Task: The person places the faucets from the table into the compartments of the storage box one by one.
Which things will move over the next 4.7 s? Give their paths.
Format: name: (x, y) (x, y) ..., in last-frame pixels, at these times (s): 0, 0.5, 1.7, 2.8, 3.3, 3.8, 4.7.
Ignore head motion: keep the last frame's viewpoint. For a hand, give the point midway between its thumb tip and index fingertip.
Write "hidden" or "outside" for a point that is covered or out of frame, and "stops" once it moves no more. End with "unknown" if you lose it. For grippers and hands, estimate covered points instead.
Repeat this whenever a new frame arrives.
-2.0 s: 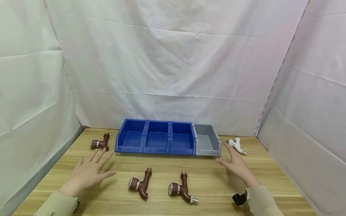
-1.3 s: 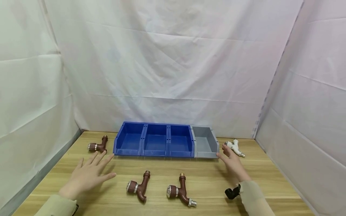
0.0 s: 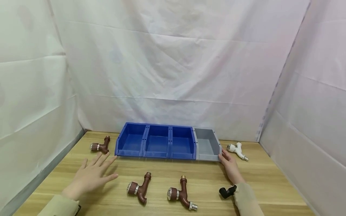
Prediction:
left hand: (116, 166) (113, 164) (109, 159) (107, 158) (109, 153) (110, 148) (107, 146)

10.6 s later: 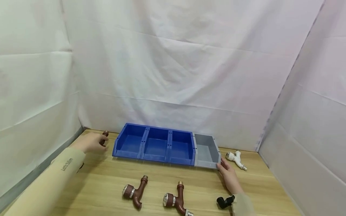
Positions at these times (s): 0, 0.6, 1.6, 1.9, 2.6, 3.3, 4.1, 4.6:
brown faucet with chrome-trimmed knob: (103, 139) (102, 138) (104, 136) (103, 135) (103, 133) (106, 132) (109, 129) (111, 129)
left hand: (107, 146) (106, 144) (107, 143) (107, 143) (108, 142) (109, 140) (113, 137) (115, 136)

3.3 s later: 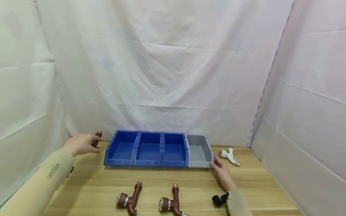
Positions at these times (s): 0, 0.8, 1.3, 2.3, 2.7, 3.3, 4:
brown faucet with chrome-trimmed knob: (96, 140) (99, 137) (100, 136) (104, 135) (106, 135) (108, 136) (110, 135)
left hand: (100, 148) (104, 144) (105, 143) (109, 142) (110, 143) (113, 143) (115, 142)

